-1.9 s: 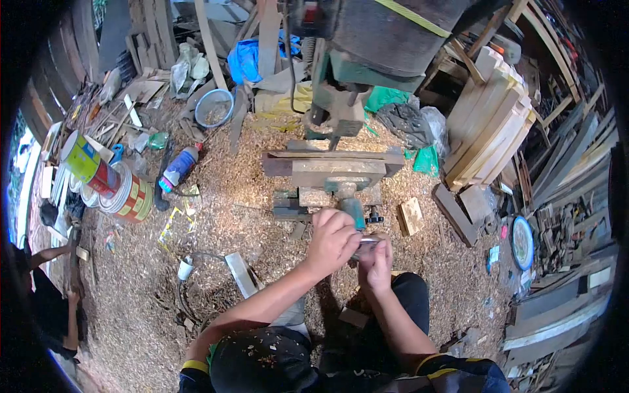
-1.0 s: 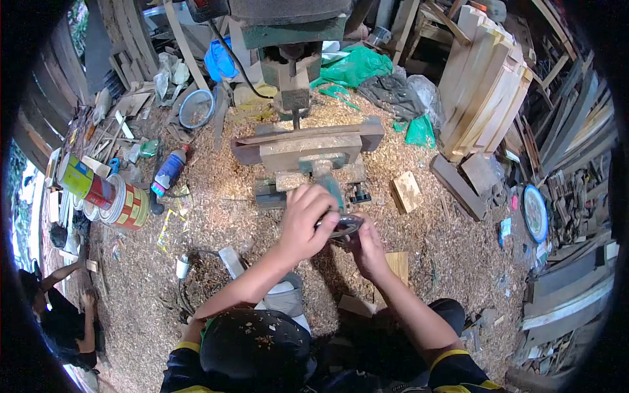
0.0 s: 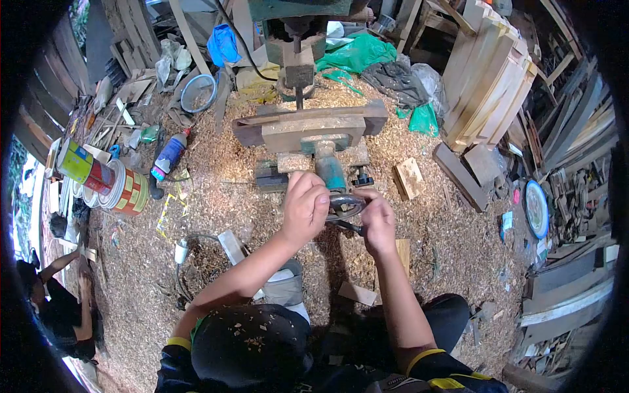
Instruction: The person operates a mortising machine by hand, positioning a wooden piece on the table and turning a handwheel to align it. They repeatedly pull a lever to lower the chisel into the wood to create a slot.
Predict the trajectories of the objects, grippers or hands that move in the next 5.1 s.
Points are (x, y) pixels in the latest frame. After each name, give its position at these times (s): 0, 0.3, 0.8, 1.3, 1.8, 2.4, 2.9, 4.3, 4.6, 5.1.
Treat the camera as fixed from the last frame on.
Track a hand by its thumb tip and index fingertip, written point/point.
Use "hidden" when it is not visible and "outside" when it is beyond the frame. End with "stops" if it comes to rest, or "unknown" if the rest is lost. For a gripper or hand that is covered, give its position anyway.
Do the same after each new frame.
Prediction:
left hand: (332, 195)/(325, 198) (332, 197)/(325, 199) (326, 197)/(320, 198) (330, 197)/(324, 199) (331, 197)/(324, 199) (316, 199)/(317, 200) (340, 194)/(330, 196) (335, 196)/(331, 194) stops
right hand: (362, 198)/(352, 198) (339, 221)/(348, 225) (334, 223)/(355, 231) (337, 221)/(352, 229) (361, 204)/(357, 204) (365, 190)/(362, 191) (368, 177)/(369, 178) unknown

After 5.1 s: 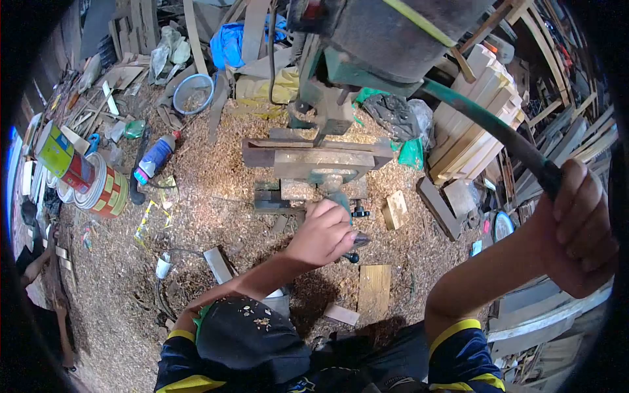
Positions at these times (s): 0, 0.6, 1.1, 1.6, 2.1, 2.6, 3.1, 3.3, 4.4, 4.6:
metal handwheel: (346, 239) (346, 240) (346, 241) (347, 246) (344, 256) (344, 253) (351, 250) stops
long green feed lever: (496, 128) (436, 176) (494, 159) (505, 38) (505, 38) (505, 38) hidden hidden hidden (603, 195)
left hand: (351, 237)/(344, 234) (350, 239)/(346, 235) (350, 235)/(345, 233) (350, 233)/(342, 232) (285, 55)/(238, 27) outside (338, 214)/(330, 209) (364, 229)/(355, 222) unknown

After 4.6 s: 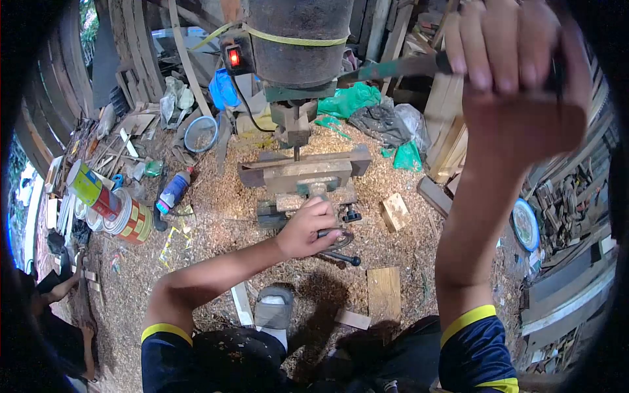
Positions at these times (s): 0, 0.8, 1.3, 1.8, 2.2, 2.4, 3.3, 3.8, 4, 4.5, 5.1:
long green feed lever: (423, 65) (363, 167) (362, 193) (370, 195) (358, 185) (351, 175) (365, 50) stops
left hand: (337, 236)/(328, 231) (323, 227)/(317, 230) (321, 230)/(316, 232) (322, 232)/(316, 233) (321, 230)/(319, 232) (319, 228)/(316, 234) (321, 235)/(312, 232) (337, 228)/(329, 228) (337, 228)/(328, 228) unknown

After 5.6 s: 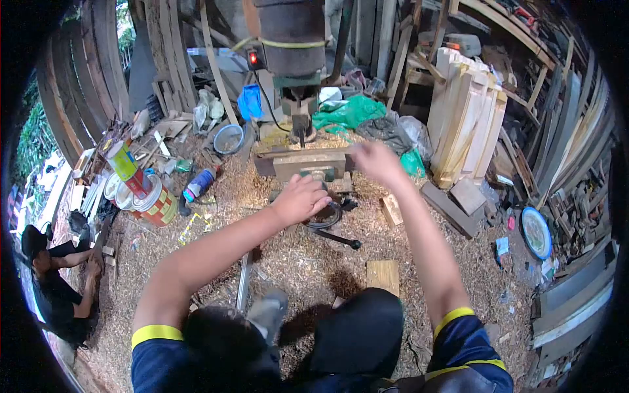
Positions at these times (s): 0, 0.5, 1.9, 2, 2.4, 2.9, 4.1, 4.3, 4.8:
long green feed lever: (343, 39) (350, 37) (345, 161) (345, 159) (344, 157) (334, 62) (335, 62) (335, 62) (349, 29)
right hand: (350, 151)/(357, 152) outside (336, 210)/(351, 186) (336, 210)/(351, 186) (333, 208)/(350, 184) outside (341, 230)/(347, 242) (348, 216)/(356, 227) outside

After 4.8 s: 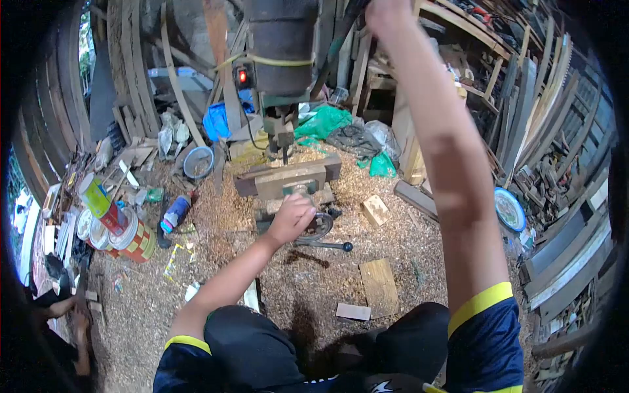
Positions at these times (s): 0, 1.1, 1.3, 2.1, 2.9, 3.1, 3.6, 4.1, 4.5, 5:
metal handwheel: (312, 226) (306, 219) (304, 215) (304, 214) (298, 207) (297, 209) (303, 214) (310, 224) stops
long green feed lever: (336, 44) (345, 124) (336, 93) (335, 138) (328, 177) (337, 181) (338, 176) (326, 168) (329, 173) (326, 164)
left hand: (314, 210)/(307, 216) (312, 211)/(304, 217) (312, 211)/(305, 216) (314, 214)/(307, 218) (303, 206)/(302, 203) (303, 207)/(302, 205) (305, 203)/(306, 210) stops
right hand: outside (351, 151)/(354, 149) (354, 109)/(363, 108) (350, 171)/(357, 166) (335, 203)/(328, 203) (339, 207)/(333, 208) (338, 202)/(339, 200) (335, 196)/(337, 183) (337, 190)/(335, 181) (321, 197)/(330, 183)

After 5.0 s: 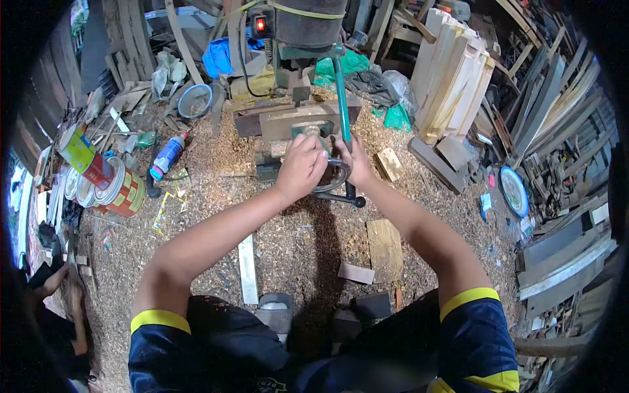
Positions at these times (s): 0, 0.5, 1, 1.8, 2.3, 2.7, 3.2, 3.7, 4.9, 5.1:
long green feed lever: (343, 106) (384, 6) (349, 11) hidden hidden hidden hidden hidden hidden hidden
right hand: (335, 142)/(346, 128) outside (357, 139)/(362, 144) (340, 156)/(351, 163) (354, 154)/(348, 165) (352, 149)/(353, 152) (343, 154)/(348, 159) (349, 155)/(340, 163) (350, 154)/(339, 162) (352, 158)/(346, 167)

